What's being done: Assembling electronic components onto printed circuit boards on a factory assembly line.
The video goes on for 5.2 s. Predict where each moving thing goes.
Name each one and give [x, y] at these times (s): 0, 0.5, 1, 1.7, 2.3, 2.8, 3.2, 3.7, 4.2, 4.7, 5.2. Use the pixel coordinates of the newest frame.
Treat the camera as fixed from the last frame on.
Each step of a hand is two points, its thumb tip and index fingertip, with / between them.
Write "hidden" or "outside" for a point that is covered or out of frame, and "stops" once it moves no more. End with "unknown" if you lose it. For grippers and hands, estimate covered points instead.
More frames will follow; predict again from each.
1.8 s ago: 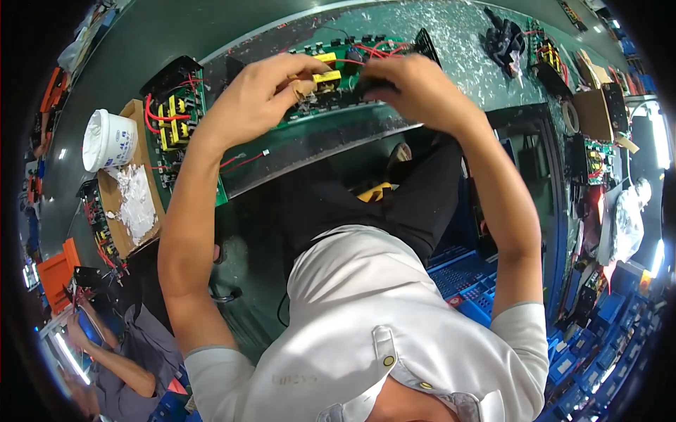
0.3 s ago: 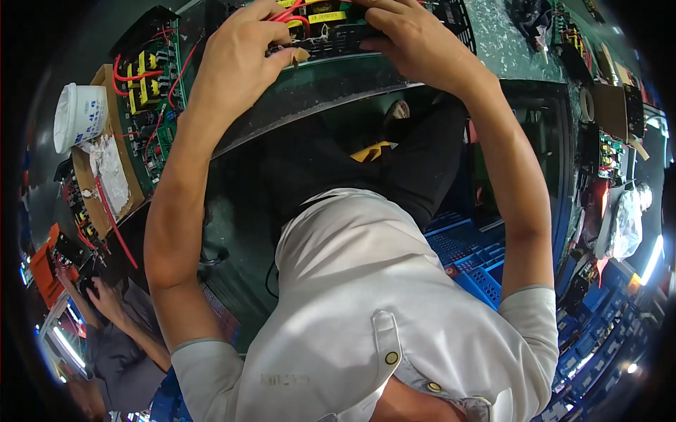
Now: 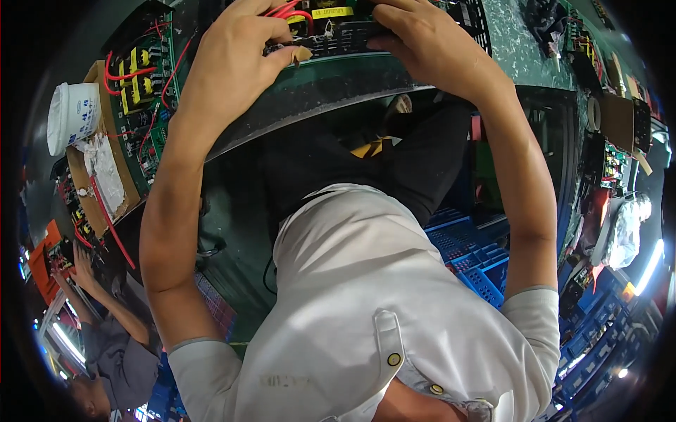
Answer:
green circuit board with yellow transformers and two black end panels: [333, 14] [333, 14] [333, 14] [341, 19] [348, 5] hidden outside hidden hidden hidden hidden
flat black slotted plate: [336, 40] [335, 39] [333, 36] [528, 52] [523, 18] stops
left hand: [306, 55]/[284, 40] [304, 50]/[288, 35] [292, 45]/[278, 29] [223, 40]/[191, 1] [240, 16]/[219, 1] unknown
right hand: [383, 42]/[386, 25] [378, 34]/[383, 22] [368, 22]/[364, 6] [527, 64]/[546, 56] [496, 30]/[507, 19] [500, 41]/[502, 29] [501, 45]/[505, 35] [517, 49]/[517, 39] [488, 31]/[490, 19] [479, 22]/[478, 10] [484, 22]/[485, 11]

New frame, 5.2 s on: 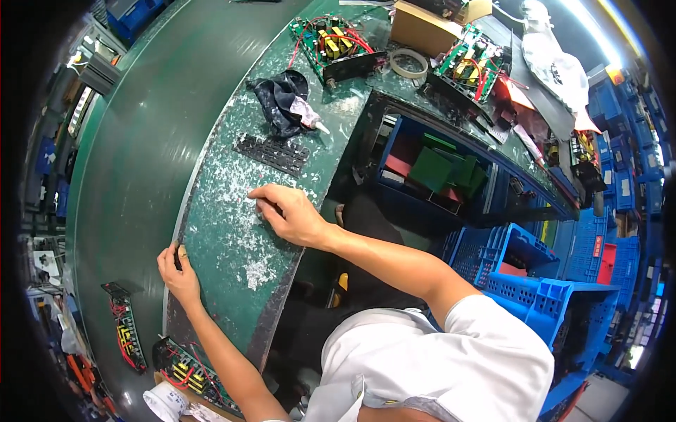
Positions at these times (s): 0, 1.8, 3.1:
green circuit board with yellow transformers and loose red wires: hidden [256, 11] [175, 172]
left hand: [180, 249]/[174, 244] [159, 203]/[149, 203] [151, 206]/[128, 226]
right hand: [262, 205]/[253, 198] [206, 55]/[180, 61] [253, 397]/[258, 413]

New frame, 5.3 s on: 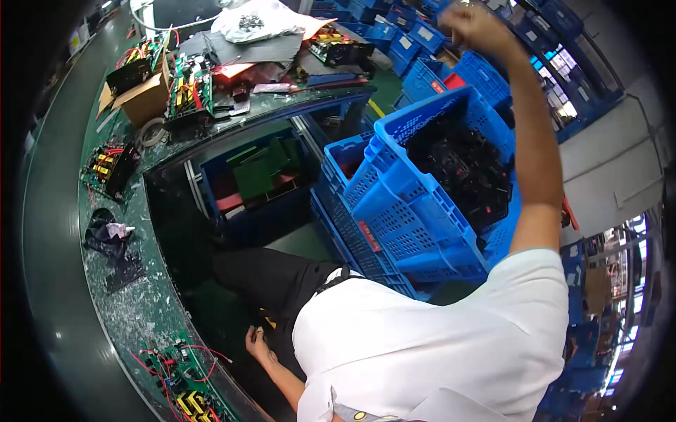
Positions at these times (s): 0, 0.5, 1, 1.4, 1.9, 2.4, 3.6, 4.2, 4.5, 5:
black vented end panel with socket: hidden [472, 131] [228, 64] [194, 404] hidden hidden [134, 323] [138, 346] [134, 327] [135, 329]
left hand: [260, 332]/[252, 328] [277, 318]/[271, 316] [294, 325]/[279, 322] outside/[198, 389] unknown
right hand: [430, 27]/[433, 32] [463, 134]/[462, 131] [252, 40]/[231, 33] [190, 374]/[183, 394] outside outside [141, 330]/[126, 317] [139, 345]/[128, 341] [141, 333]/[125, 324] [140, 333]/[129, 329]

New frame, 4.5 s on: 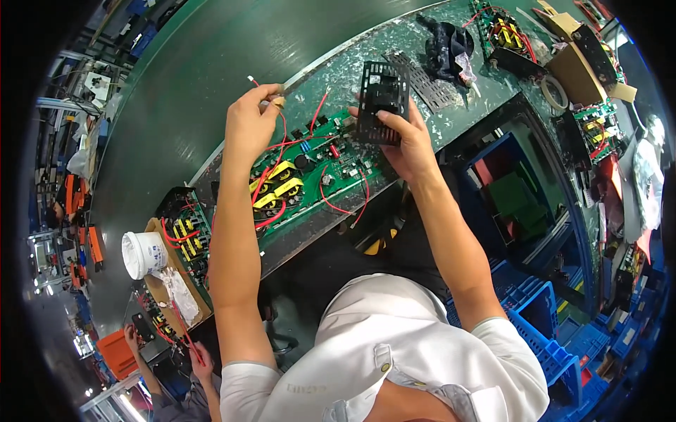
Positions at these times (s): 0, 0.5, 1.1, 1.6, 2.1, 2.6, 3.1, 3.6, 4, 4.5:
black vented end panel with socket: [382, 102] [381, 104] [368, 97] [359, 93] [351, 100] [360, 102] [356, 100] [362, 92] [362, 92] hidden
left hand: [279, 100]/[278, 87] [313, 95]/[308, 85] [333, 103]/[333, 92] [333, 102]/[332, 91] [322, 100]/[320, 86] [265, 152]/[269, 130] [260, 108]/[260, 97] [266, 106]/[269, 96] [267, 85]/[279, 81] [276, 98]/[285, 68]
right hand: [381, 114]/[380, 87] [380, 114]/[374, 92] [366, 94]/[364, 79] [347, 101]/[353, 78] [343, 104]/[348, 78] [354, 109]/[359, 90] [350, 110]/[357, 91] [299, 100]/[306, 93] [266, 53]/[266, 59] [303, 93]/[301, 88]

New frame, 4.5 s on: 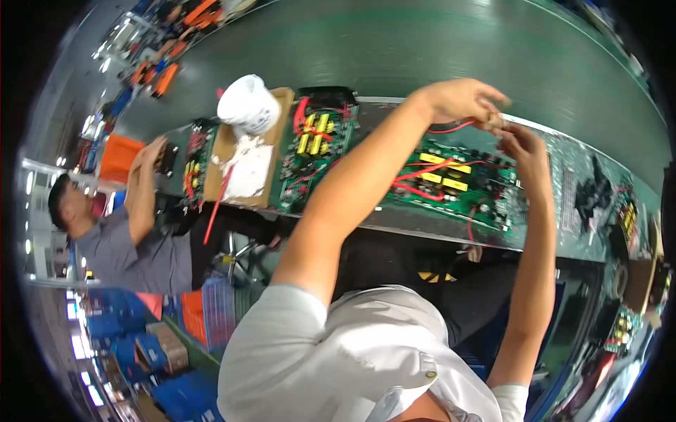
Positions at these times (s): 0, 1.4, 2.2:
left hand: [492, 119]/[506, 105] [505, 140]/[512, 137] [505, 174]/[512, 172]
right hand: [502, 132]/[498, 125] [521, 171]/[521, 156] [521, 165]/[521, 152]

